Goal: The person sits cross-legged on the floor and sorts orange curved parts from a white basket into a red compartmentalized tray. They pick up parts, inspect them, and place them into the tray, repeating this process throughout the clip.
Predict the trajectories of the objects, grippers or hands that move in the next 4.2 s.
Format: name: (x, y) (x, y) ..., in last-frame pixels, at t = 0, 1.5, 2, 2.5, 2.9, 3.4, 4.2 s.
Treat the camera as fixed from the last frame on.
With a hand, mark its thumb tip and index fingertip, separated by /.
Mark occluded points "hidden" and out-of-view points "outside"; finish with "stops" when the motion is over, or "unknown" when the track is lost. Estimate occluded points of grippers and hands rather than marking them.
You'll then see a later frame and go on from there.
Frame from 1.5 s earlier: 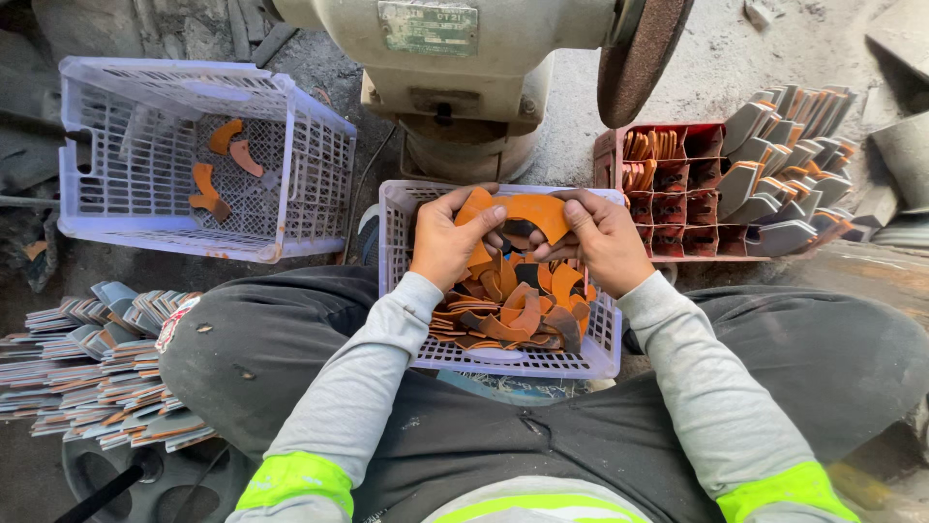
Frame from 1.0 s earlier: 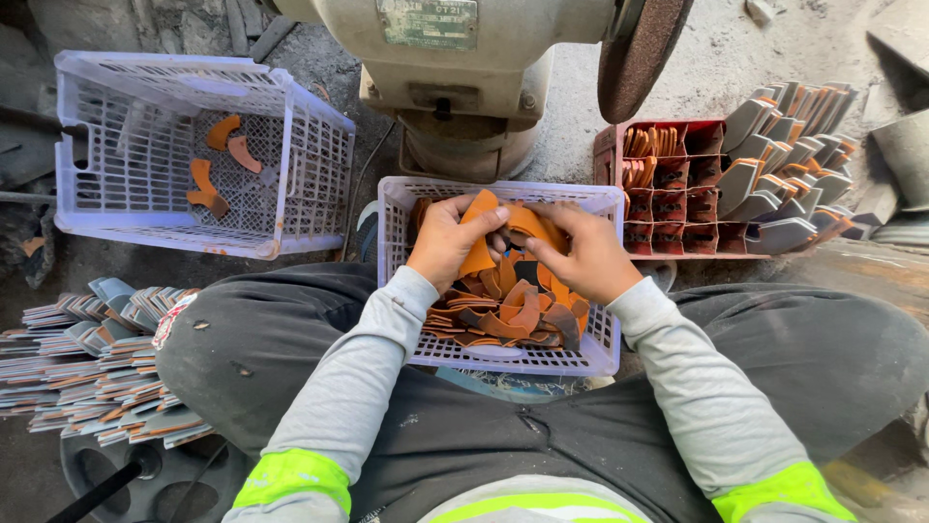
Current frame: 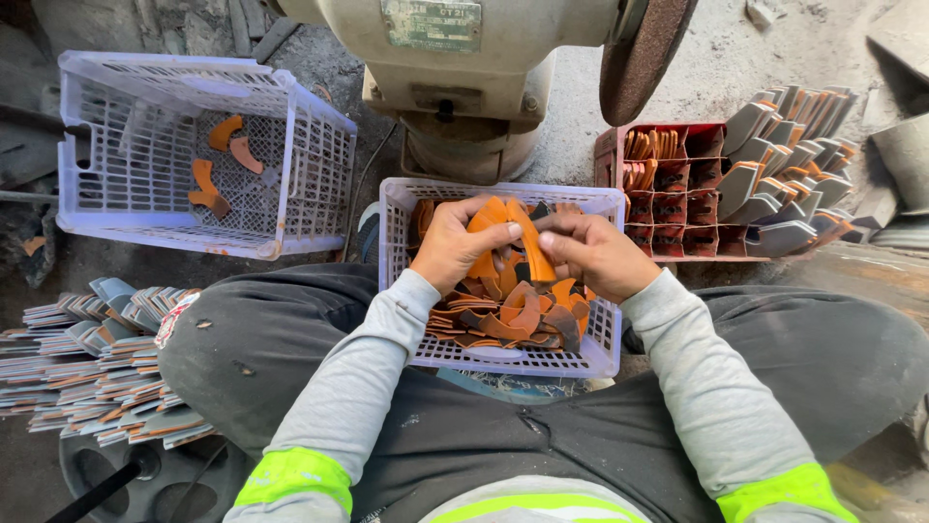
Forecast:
small stack of orange curved parts: (531, 241) (561, 226) (697, 162) (650, 198) (632, 201) (638, 194) hidden
left hand: (515, 228)/(522, 214) (513, 219)/(509, 217) (504, 207)/(502, 208) (500, 213)/(495, 214) (496, 228)/(485, 217) (502, 224)/(489, 212) (510, 235)/(504, 214)
right hand: (546, 238)/(524, 238) (572, 221)/(580, 209) (707, 148)/(719, 150) (647, 186)/(661, 184) (623, 195)/(634, 188) (640, 180)/(647, 179) (552, 257)/(547, 249)

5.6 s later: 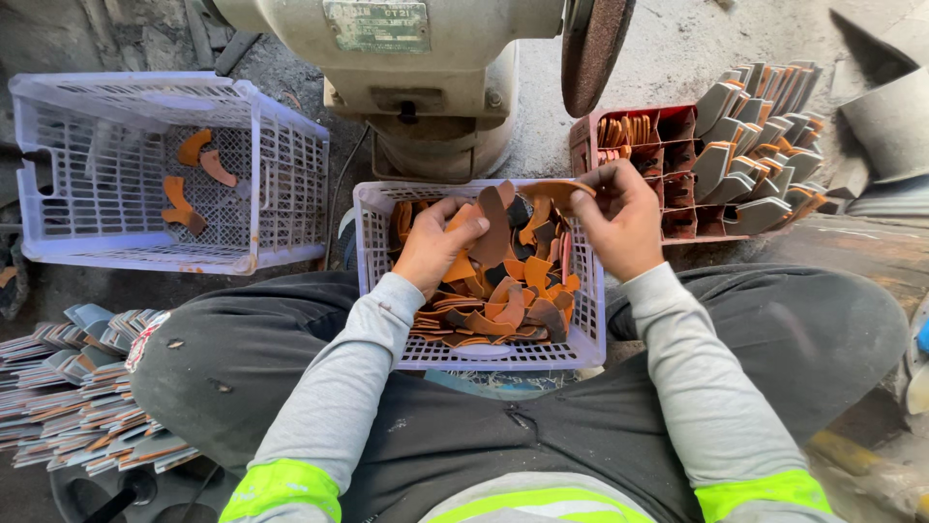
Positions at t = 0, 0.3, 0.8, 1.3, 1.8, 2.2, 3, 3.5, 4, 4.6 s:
single orange curved part: (460, 235) (459, 234) (457, 221) (465, 237) (459, 235) (451, 230) (459, 216) (453, 231) (436, 222) (447, 229)
stack of orange and brown curved parts: (520, 211) (504, 208) (512, 203) (510, 240) (494, 237) (485, 227) (508, 214) (501, 230) (505, 219) (499, 217)
left hand: (482, 223)/(482, 210) (478, 214)/(474, 194) (482, 231)/(472, 218) (485, 215)/(489, 198) (476, 210)/(482, 191) (463, 198)/(473, 180) (485, 210)/(481, 192) (469, 204)/(473, 192) (450, 195)/(447, 189) (470, 208)/(472, 213)
right hand: (574, 196)/(581, 189) (534, 226)/(539, 230) (530, 230)/(541, 222) (504, 262)/(521, 241) (500, 273)/(504, 239) (501, 269)/(492, 226) (538, 233)/(526, 201) (511, 257)/(503, 215) (517, 256)/(522, 229) (539, 230)/(531, 190)

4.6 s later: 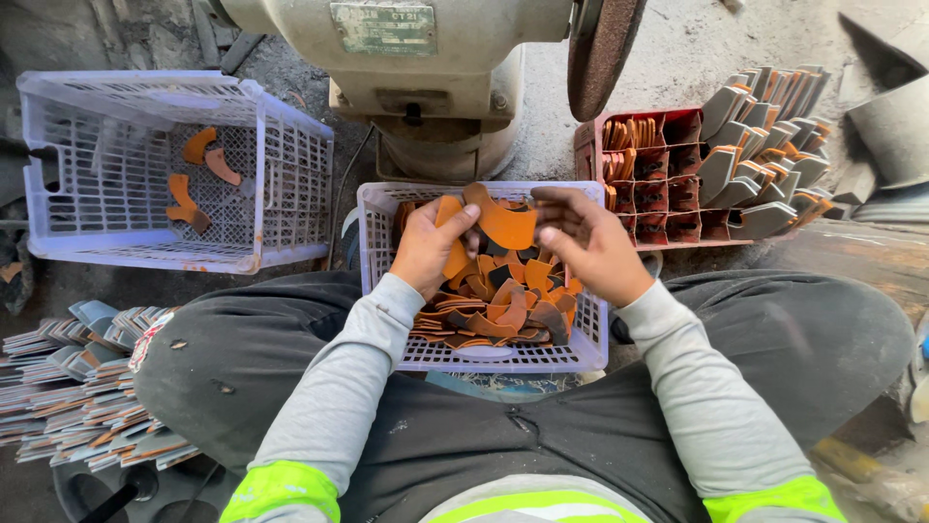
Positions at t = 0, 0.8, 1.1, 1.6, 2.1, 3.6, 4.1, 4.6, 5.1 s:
single orange curved part: (450, 231) (455, 214) (458, 217) (452, 229) (461, 225) (467, 227) stops
stack of orange and brown curved parts: (502, 219) (506, 217) (507, 214) (501, 212) (514, 232) (515, 238) (517, 241) (520, 239) (531, 252)
left hand: (473, 210)/(475, 215) (483, 209)/(489, 201) (486, 212)/(491, 200) (472, 206)/(480, 207) (484, 221)/(494, 217) (494, 225)/(498, 231) (493, 227)/(497, 233) (492, 228)/(497, 234) (502, 238)/(508, 225)
right hand: (542, 234)/(535, 193) (545, 225)/(523, 209) (549, 220)/(527, 210) (550, 220)/(531, 208) (548, 216)/(513, 238) (531, 243)/(526, 235) (532, 241)/(522, 237) (534, 236)/(526, 232) (536, 244)/(536, 235)

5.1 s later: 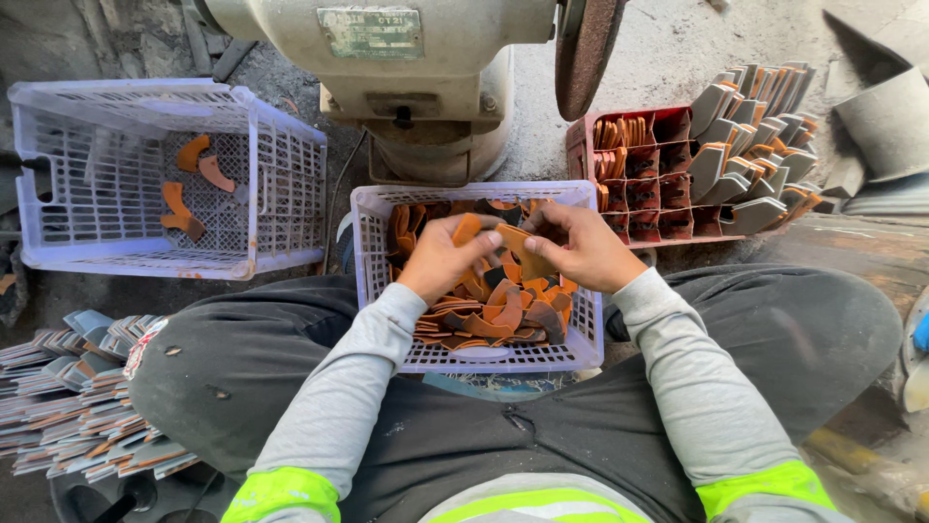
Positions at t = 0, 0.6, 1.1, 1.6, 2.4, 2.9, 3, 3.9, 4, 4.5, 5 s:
single orange curved part: (466, 231) (486, 252) (477, 247) (472, 253) (408, 196) (426, 204) (428, 208) (407, 202) (357, 186) (372, 199) (471, 273)
stack of orange and brown curved parts: (524, 251) (525, 270) (663, 166) (615, 190) (614, 158) hidden hidden hidden hidden hidden hidden
thick stack of orange curved parts: hidden hidden hidden hidden hidden hidden hidden hidden hidden (443, 293) (523, 242)
left hand: (496, 238)/(501, 225) (506, 262)/(500, 261) (503, 257)/(489, 246) (494, 265)/(481, 255) (430, 196)/(422, 190) (445, 210)/(433, 198) (446, 211)/(434, 200) (431, 201)/(417, 187) (377, 182)/(367, 170) (392, 200)/(381, 200) (495, 250)/(511, 213)
right hand: (529, 243)/(529, 234) (518, 265)/(522, 250) (663, 146)/(683, 145) (611, 178)/(624, 175) (594, 150)/(608, 163) (425, 345)/(410, 316) (428, 345)/(410, 309) (429, 325)/(432, 316) (434, 331)/(429, 316) (446, 309)/(448, 276) (555, 254)/(520, 245)

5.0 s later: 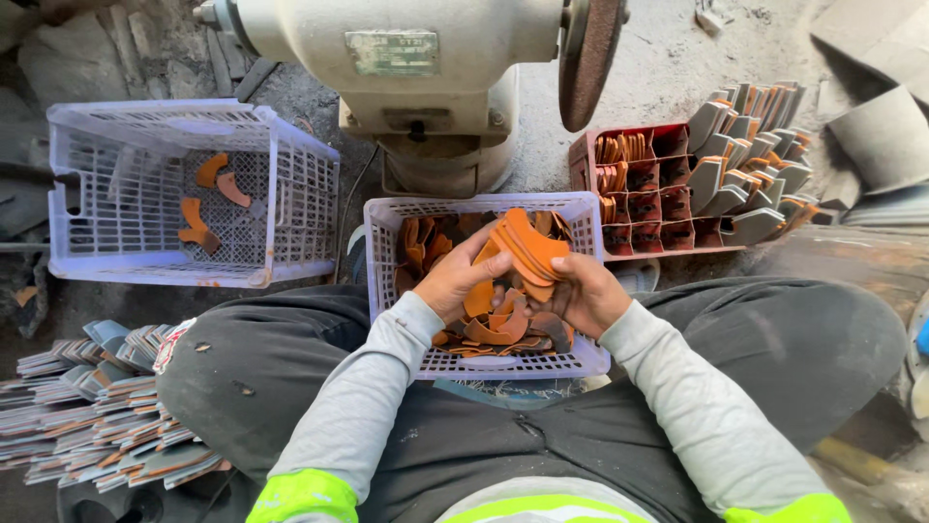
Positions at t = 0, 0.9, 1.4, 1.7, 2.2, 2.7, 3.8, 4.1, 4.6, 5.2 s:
single orange curved part: (480, 279) (471, 241) (463, 240) (463, 238) (468, 237) (472, 239) (463, 239) (466, 239) (496, 246) hidden
thick stack of orange curved parts: (530, 250) (505, 240) (514, 234) (515, 232) (519, 240) (517, 245) (506, 242) (510, 239) (513, 236) (523, 254)
left hand: (504, 255)/(517, 222) (504, 248)/(498, 217) (495, 238)/(495, 212) (495, 238)/(491, 208) (501, 242)/(492, 219) (501, 243)/(500, 223) (485, 233)/(494, 222) (489, 237)/(497, 219) (515, 246)/(516, 216) (452, 314)/(449, 300)
right hand: (561, 261)/(527, 253) (520, 258)/(510, 238) (546, 235)/(523, 225) (540, 236)/(518, 220) (514, 261)/(510, 227) (504, 268)/(502, 237) (531, 242)/(527, 229) (540, 236)/(527, 224) (499, 287)/(512, 226) (538, 298)/(539, 260)

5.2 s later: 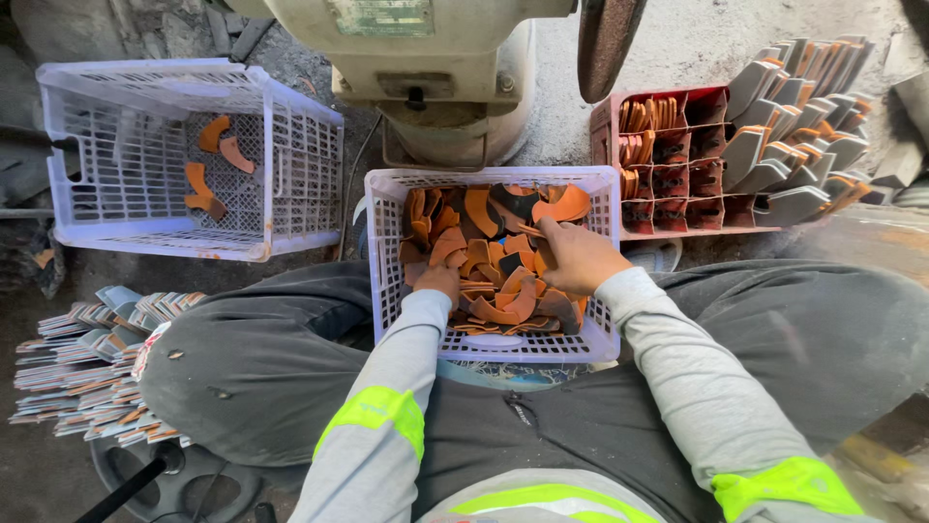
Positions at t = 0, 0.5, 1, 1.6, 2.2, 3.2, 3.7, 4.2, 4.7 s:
handful of orange and black curved parts: hidden hidden hidden hidden hidden (526, 293) (501, 264) (515, 221) (516, 225)
left hand: (458, 291)/(457, 275) (481, 289)/(489, 248) (500, 305)/(495, 261) (538, 342)/(502, 304) (582, 330)/(510, 277) (539, 319)/(541, 290) (480, 269)/(483, 240) (498, 240)/(494, 210) (498, 237)/(496, 202)
right hand: (548, 277)/(552, 237) (546, 276)/(550, 236) (541, 277)/(544, 239) (539, 275)/(547, 239) (538, 274)/(536, 233) (544, 262)/(550, 235) (542, 212)/(539, 195) (534, 226)/(542, 210) (546, 239)/(537, 209)

